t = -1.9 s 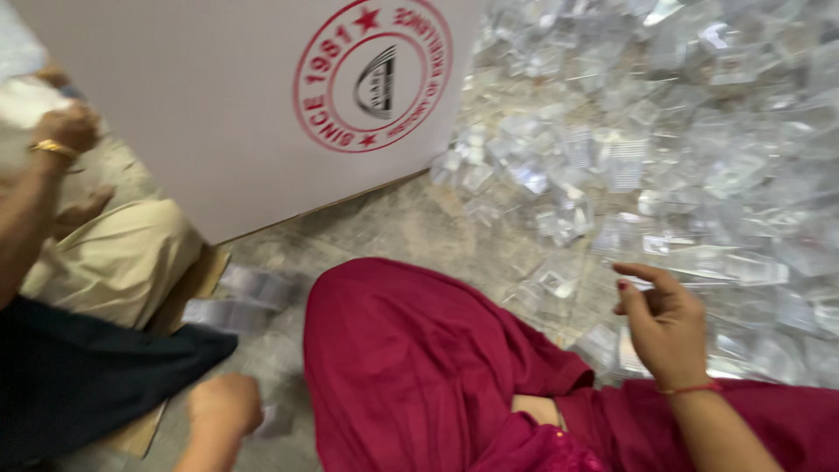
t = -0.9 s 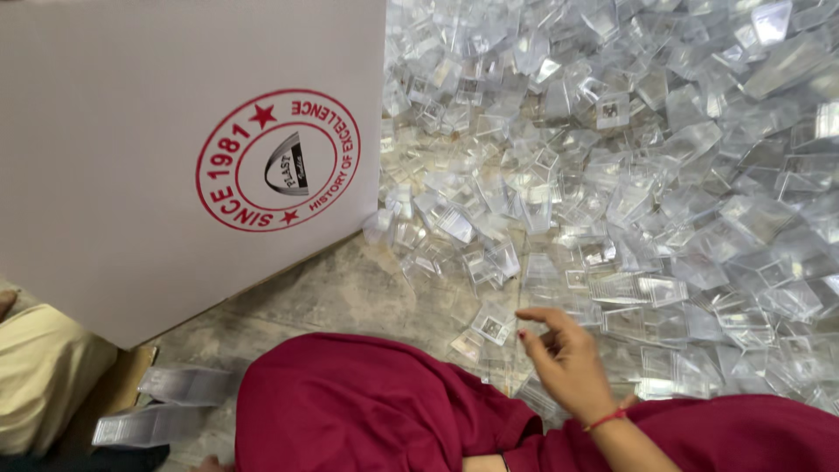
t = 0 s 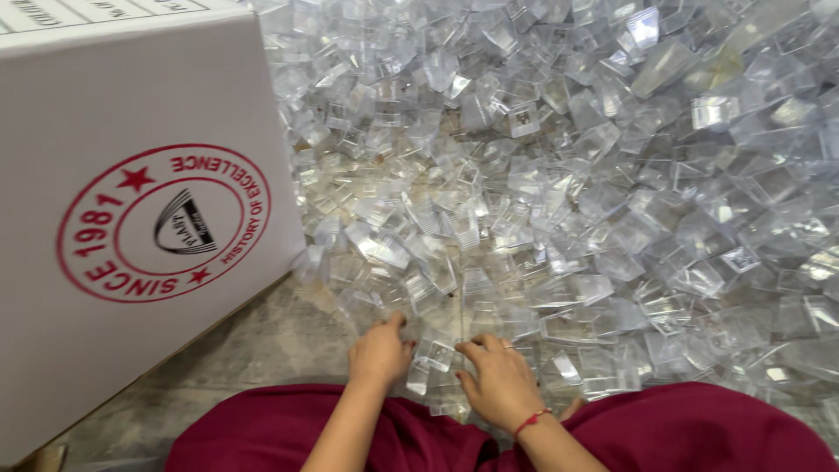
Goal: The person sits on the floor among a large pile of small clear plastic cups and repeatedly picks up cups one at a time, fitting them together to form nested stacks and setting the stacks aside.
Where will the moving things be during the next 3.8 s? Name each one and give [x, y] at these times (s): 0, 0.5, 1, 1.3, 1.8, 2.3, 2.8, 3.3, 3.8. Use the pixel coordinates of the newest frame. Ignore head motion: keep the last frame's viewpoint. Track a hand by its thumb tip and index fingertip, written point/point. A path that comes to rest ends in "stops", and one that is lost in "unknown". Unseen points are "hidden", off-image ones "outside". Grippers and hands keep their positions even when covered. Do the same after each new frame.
clear plastic cup: [435, 355] [441, 386] [435, 371] [435, 371] [435, 371] [435, 371] [435, 371] hidden hidden
left hand: [411, 341]/[404, 320] [434, 411]/[434, 411] [437, 391]/[425, 360] [445, 400]/[429, 348] [439, 396]/[423, 342] [416, 370]/[398, 328] [383, 348]/[379, 321] [404, 363]/[384, 335] [435, 365]/[419, 330]
right hand: [460, 374]/[456, 344] [440, 421]/[422, 358] [579, 438]/[574, 386] outside outside outside outside [455, 368]/[455, 352] [471, 356]/[456, 358]

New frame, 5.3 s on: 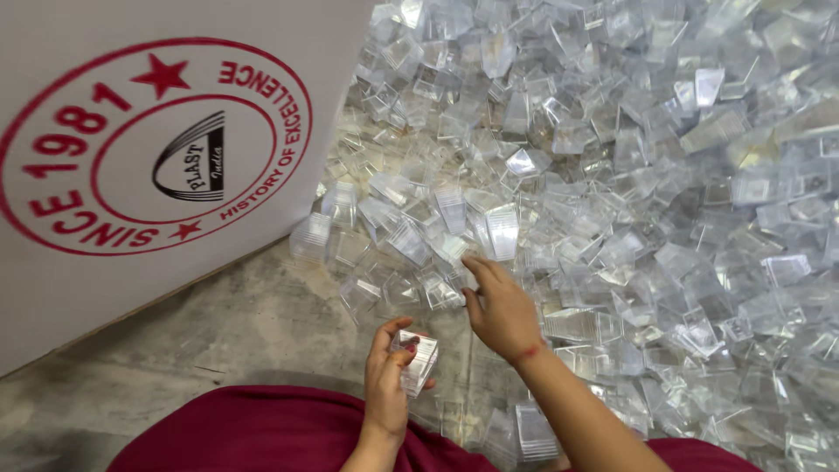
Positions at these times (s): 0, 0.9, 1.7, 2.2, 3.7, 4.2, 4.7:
stack of clear plastic cups: [414, 361] [458, 403] [450, 384] [455, 397] [479, 376] [470, 373] [420, 341]
left hand: [405, 351]/[410, 317] [470, 414]/[469, 363] [473, 403]/[463, 358] [482, 414]/[481, 371] [504, 401]/[488, 353] [490, 398]/[479, 341] [398, 312]/[409, 308]
right hand: [465, 292]/[468, 260] [517, 395]/[501, 380] [493, 409]/[480, 391] [493, 415]/[470, 400] [561, 382]/[548, 371] [539, 380]/[524, 366] [473, 358]/[491, 326]

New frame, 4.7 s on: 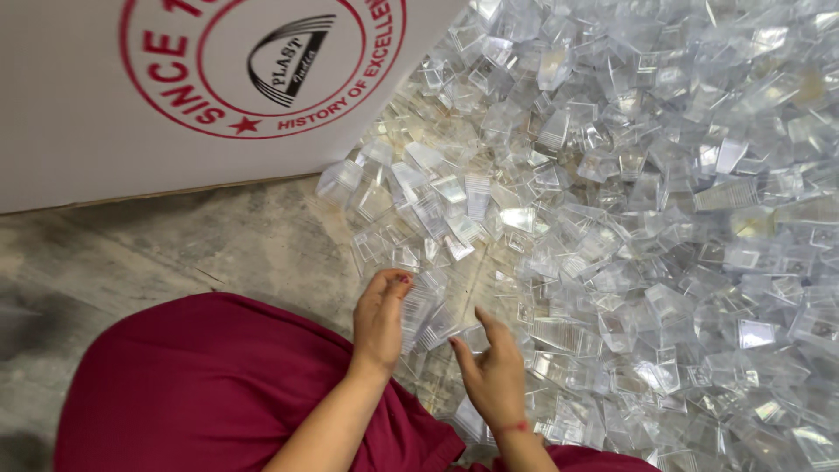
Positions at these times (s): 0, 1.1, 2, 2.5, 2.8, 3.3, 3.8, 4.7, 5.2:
stack of clear plastic cups: [414, 312] [465, 372] [423, 375] [406, 350] [406, 381] [435, 368] [399, 351] [25, 424] [7, 387]
clear plastic cup: hidden hidden [481, 381] [458, 385] [449, 391] [452, 401] hidden hidden hidden
clear plastic cup: hidden hidden hidden hidden hidden hidden [467, 361] [450, 385] [469, 347]
left hand: [401, 280]/[411, 279] [480, 404]/[475, 350] [432, 326]/[433, 316] [399, 300]/[416, 302] [431, 369]/[431, 350] [449, 394]/[453, 327] [393, 317]/[404, 297] [96, 335]/[88, 333] [412, 341]/[396, 291]
right hand: [459, 342]/[482, 317] [495, 408]/[489, 394] [511, 396]/[497, 374] [485, 393]/[477, 384] [487, 397]/[489, 384] [495, 397]/[504, 394] [496, 381]/[499, 362] [477, 376]/[459, 371] [484, 372]/[484, 365]

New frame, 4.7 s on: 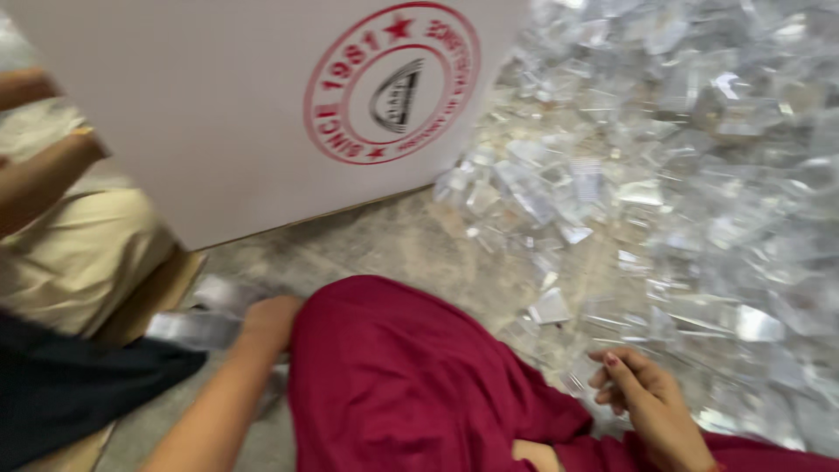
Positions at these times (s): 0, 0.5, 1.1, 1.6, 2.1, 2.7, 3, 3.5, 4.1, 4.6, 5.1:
stack of clear plastic cups: [273, 374] [270, 337] stops
stack of clear plastic cups: hidden hidden [559, 354] [522, 362] [544, 378] [528, 378] [558, 390] [530, 366] [560, 381] [549, 369] [553, 376]
clear plastic cup: [583, 372] [597, 330] [584, 371] [642, 346] [650, 367] [655, 373] [577, 394] hidden hidden hidden hidden
left hand: [304, 320]/[300, 320] [531, 320]/[512, 275] [556, 371]/[568, 332] [522, 353]/[529, 322] [568, 408]/[563, 353] [497, 354]/[549, 341] [568, 384]/[571, 358] [534, 342]/[541, 334] [583, 414]/[580, 345] [574, 397]/[561, 333] [577, 408]/[575, 336]
right hand: [614, 363]/[593, 359] [618, 356]/[617, 349] [583, 380]/[574, 363] [693, 356]/[659, 366] [702, 369]/[656, 384] [701, 367]/[651, 376] [607, 387]/[565, 382] [598, 333]/[633, 317] [612, 428]/[597, 414] [661, 401]/[663, 389] [595, 417]/[604, 405]

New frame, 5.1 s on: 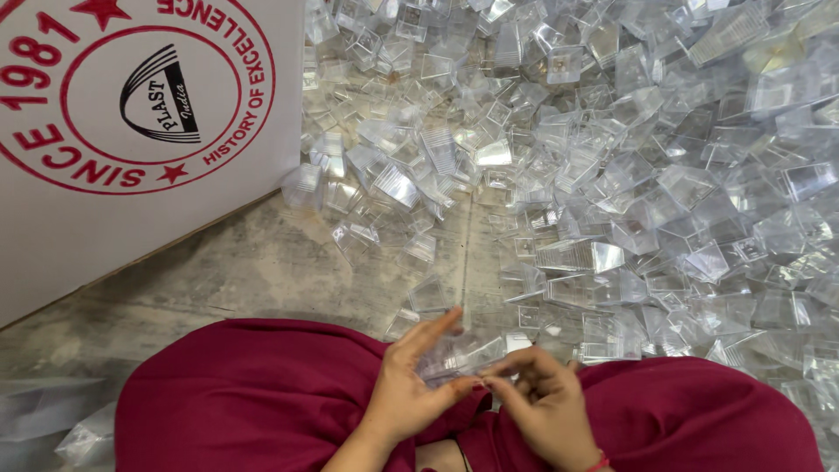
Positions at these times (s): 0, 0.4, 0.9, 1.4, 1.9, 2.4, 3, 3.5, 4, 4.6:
stack of clear plastic cups: [446, 361] [435, 353] [439, 360] [392, 376] [405, 377] outside outside outside outside hidden
left hand: [474, 384]/[459, 314] [462, 372]/[448, 318] [466, 381]/[459, 312] [387, 319]/[431, 316] [380, 310]/[411, 313] outside [105, 463]/[102, 455] outside outside [180, 414]/[172, 388]
right hand: [497, 380]/[503, 366] [572, 332]/[557, 327] [499, 363]/[477, 358] [547, 328]/[513, 322] [501, 343]/[488, 323] [525, 308]/[514, 298] [525, 311]/[516, 300] [524, 318]/[516, 310] [529, 325]/[522, 316] [490, 354]/[479, 342]

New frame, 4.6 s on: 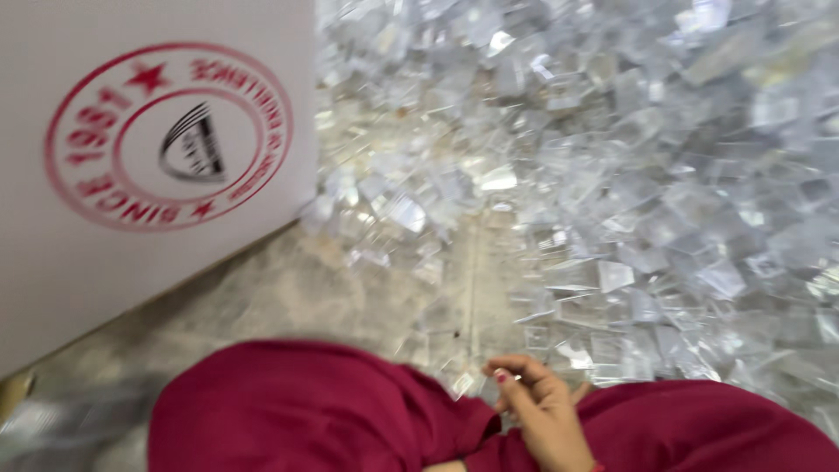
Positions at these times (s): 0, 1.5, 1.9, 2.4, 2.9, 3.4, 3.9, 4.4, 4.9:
left hand: [205, 435]/[199, 410] [394, 266]/[378, 247] [402, 268]/[391, 253] [419, 286]/[406, 267] [366, 238]/[327, 219] [390, 254]/[379, 243] [419, 308]/[390, 266] [412, 310]/[409, 293] [596, 279]/[602, 247]
right hand: [502, 377]/[491, 365] [647, 197]/[671, 216] [642, 199]/[669, 195] [639, 179]/[638, 178] [546, 242]/[544, 246] [782, 389]/[790, 373] outside [715, 274]/[712, 268] [732, 279]/[696, 268]

